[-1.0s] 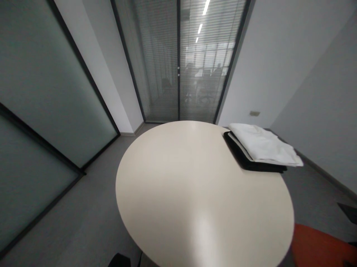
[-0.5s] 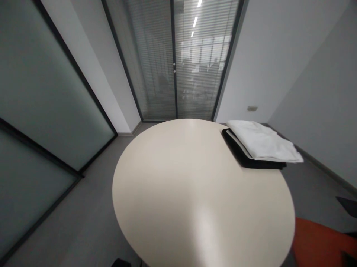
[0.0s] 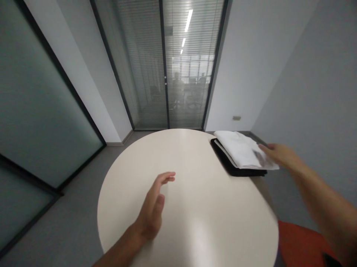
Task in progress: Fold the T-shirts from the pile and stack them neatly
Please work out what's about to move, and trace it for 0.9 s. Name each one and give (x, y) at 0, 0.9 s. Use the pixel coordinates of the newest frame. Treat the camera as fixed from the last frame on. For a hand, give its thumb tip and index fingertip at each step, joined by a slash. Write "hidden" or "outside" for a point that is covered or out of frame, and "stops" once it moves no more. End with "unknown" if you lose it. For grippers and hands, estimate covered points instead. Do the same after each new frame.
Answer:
left hand: (159, 194)/(169, 177) (141, 109)/(140, 99)

